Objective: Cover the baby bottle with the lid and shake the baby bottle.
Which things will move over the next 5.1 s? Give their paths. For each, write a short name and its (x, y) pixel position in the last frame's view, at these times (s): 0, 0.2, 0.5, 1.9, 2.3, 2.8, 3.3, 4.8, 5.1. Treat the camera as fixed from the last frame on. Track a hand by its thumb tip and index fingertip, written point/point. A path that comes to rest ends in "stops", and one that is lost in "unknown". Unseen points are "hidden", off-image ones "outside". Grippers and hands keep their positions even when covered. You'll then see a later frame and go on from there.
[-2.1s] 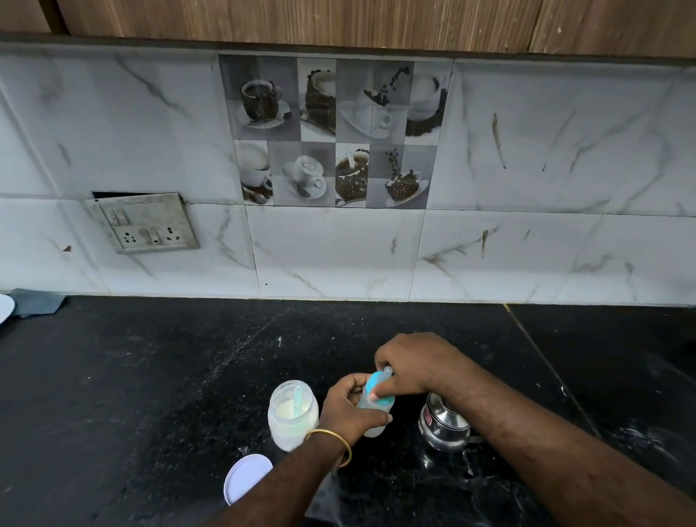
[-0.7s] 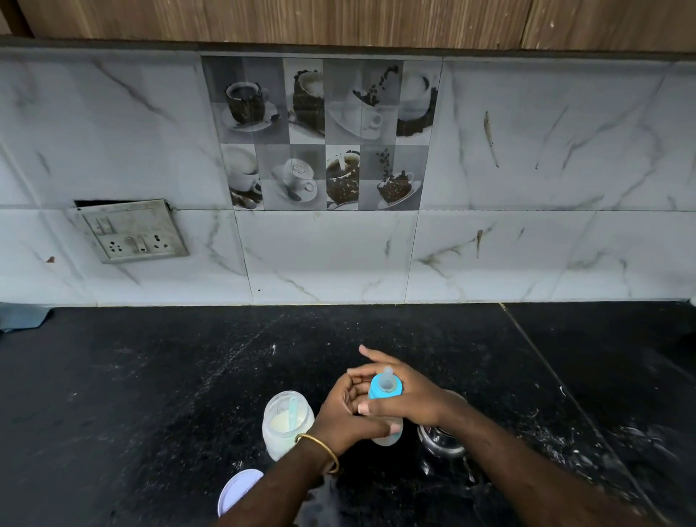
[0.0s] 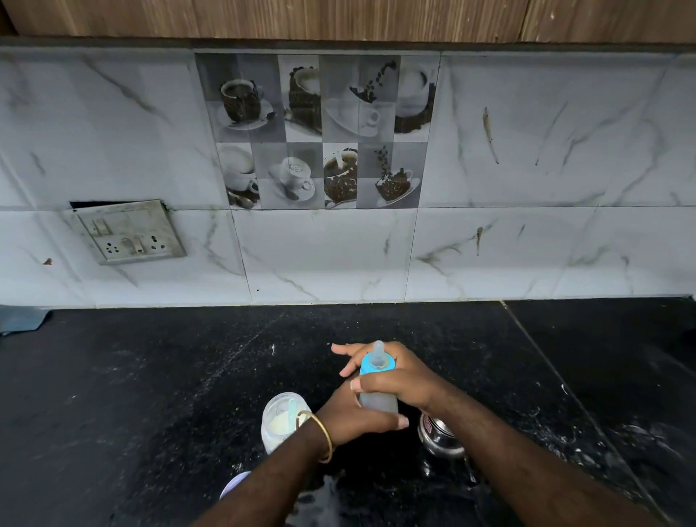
clear baby bottle: (378, 400) (374, 392) (375, 397) (416, 403) (396, 353) (395, 329) (400, 335) (411, 288) (417, 284)
blue bottle cap with nipple: (377, 362) (375, 359) (373, 362) (408, 361) (402, 316) (411, 295) (414, 301) (439, 259) (447, 256)
left hand: (401, 422)/(400, 396) (393, 404)/(395, 386) (398, 421)/(393, 397) (435, 451)/(383, 391) (408, 473)/(362, 394) (391, 465)/(362, 400) (370, 407)/(363, 383) (339, 357)/(338, 344) (335, 358)/(334, 345)
right hand: (353, 385)/(346, 376) (350, 375)/(349, 370) (349, 382)/(347, 375) (385, 393)/(403, 328) (376, 342)/(403, 285) (382, 317)/(422, 267) (388, 321)/(423, 274) (399, 277)/(451, 236) (408, 273)/(461, 237)

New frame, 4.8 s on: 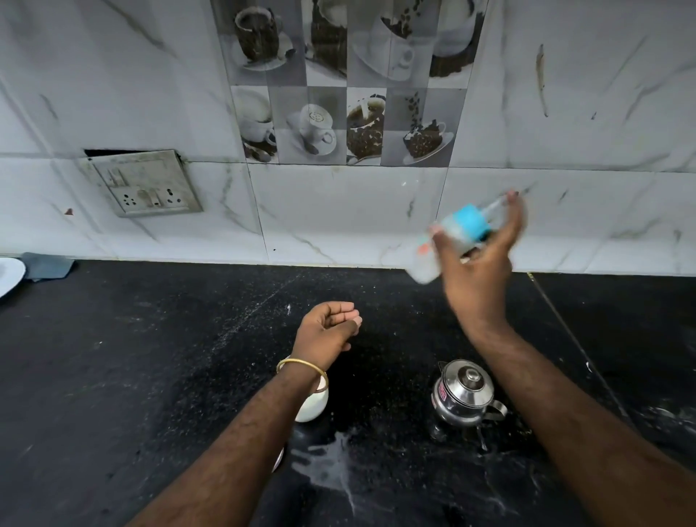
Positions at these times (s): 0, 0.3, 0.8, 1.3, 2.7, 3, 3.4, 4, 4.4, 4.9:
clear baby bottle: (438, 253) (446, 249) (408, 340) (436, 256) (445, 259) (454, 235) (436, 269) (444, 256) (433, 274) (416, 305)
blue bottle cap with nipple: (473, 222) (482, 219) (411, 303) (469, 223) (483, 228) (497, 209) (471, 237) (475, 220) (463, 242) (425, 267)
right hand: (426, 240)/(489, 197) (437, 237)/(501, 198) (389, 322)/(414, 270) (428, 241)/(485, 201) (438, 242)/(501, 205) (450, 222)/(517, 187) (431, 251)/(491, 208) (438, 237)/(496, 193) (425, 259)/(481, 213) (401, 285)/(429, 231)

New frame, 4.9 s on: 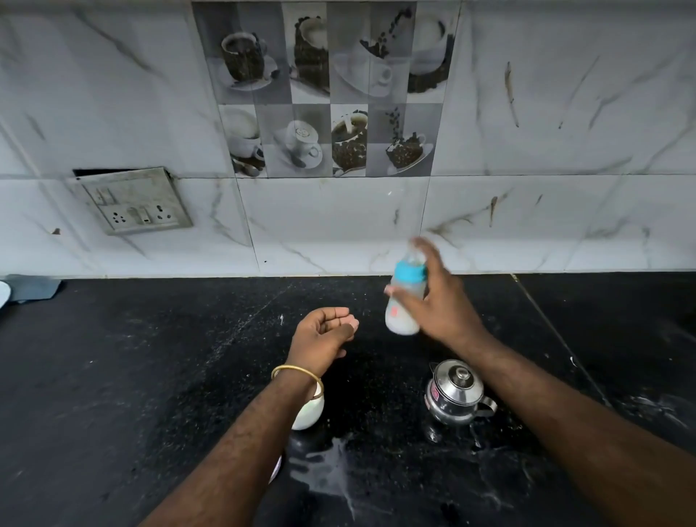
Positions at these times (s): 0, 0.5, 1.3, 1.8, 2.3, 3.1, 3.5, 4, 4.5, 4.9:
clear baby bottle: (405, 306) (419, 266) (401, 332) (421, 266) (400, 329) (441, 261) (426, 267) (405, 336) (433, 268) (405, 341)
blue bottle cap with nipple: (411, 271) (448, 239) (402, 293) (452, 237) (402, 290) (477, 237) (457, 242) (405, 298) (466, 241) (407, 301)
left hand: (353, 324)/(351, 312) (351, 325)/(350, 311) (350, 326)/(350, 314) (352, 330)/(350, 318) (351, 330)/(350, 317) (351, 332)/(349, 319) (355, 338)/(352, 327) (353, 336)/(352, 324) (355, 335)/(352, 324) (359, 333)/(357, 323)
right hand: (390, 288)/(414, 236) (415, 256)/(467, 214) (383, 313)/(401, 262) (413, 254)/(462, 214) (384, 311)/(402, 261) (443, 243)/(498, 219) (424, 250)/(471, 218) (386, 321)/(400, 269) (430, 255)/(479, 218) (392, 318)/(410, 267)

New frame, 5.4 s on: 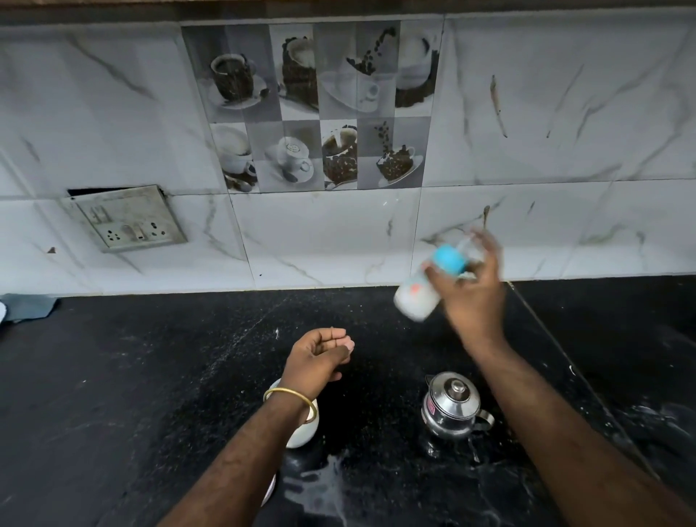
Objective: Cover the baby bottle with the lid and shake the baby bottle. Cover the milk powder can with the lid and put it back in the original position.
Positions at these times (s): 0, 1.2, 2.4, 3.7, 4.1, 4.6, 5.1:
clear baby bottle: (424, 291) (381, 372) hidden (381, 377) stops
blue bottle cap with nipple: (450, 259) (385, 347) (386, 356) stops
clear milk powder jar: (302, 427) (302, 427) (302, 427) (302, 427) (282, 423) (279, 429) (280, 429)
round lavender jar lid: (270, 489) (270, 489) (270, 489) (292, 362) (313, 375) (300, 393) (305, 400)
left hand: (348, 346)/(346, 335) (359, 366)/(357, 355) (257, 393)/(246, 384) (272, 364)/(290, 362) (288, 447)/(270, 396) (300, 443)/(279, 398) (301, 439)/(279, 393)
right hand: (425, 270)/(469, 235) (367, 365)/(394, 315) (322, 377)/(324, 330) (269, 402)/(265, 347) (287, 414)/(284, 370) (273, 426)/(260, 387) (303, 420)/(256, 416)

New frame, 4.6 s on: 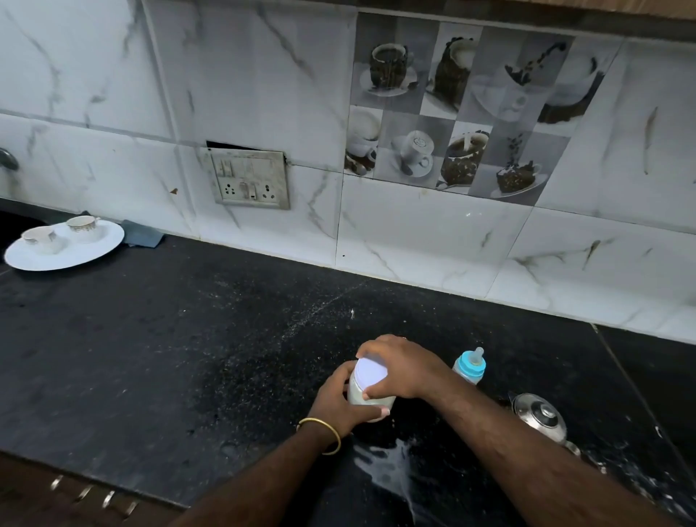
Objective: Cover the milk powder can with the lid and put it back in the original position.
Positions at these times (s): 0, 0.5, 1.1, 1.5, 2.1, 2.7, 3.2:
clear milk powder jar: (370, 399) (370, 399) (370, 397) (371, 396) (380, 389) (395, 382) (395, 383)
round lavender jar lid: (371, 374) (375, 381) (371, 376) (374, 380) (383, 373) (395, 366) (394, 368)
left hand: (386, 418)/(368, 371) (389, 414)/(367, 367) (385, 417)/(369, 369) (390, 423)/(376, 368) (399, 418)/(382, 363) (412, 410)/(391, 357) (412, 412)/(390, 360)
right hand: (368, 394)/(357, 356) (393, 398)/(352, 381) (374, 398)/(364, 359) (388, 400)/(361, 362) (389, 404)/(390, 331) (519, 433)/(527, 377) (502, 407)/(541, 382)

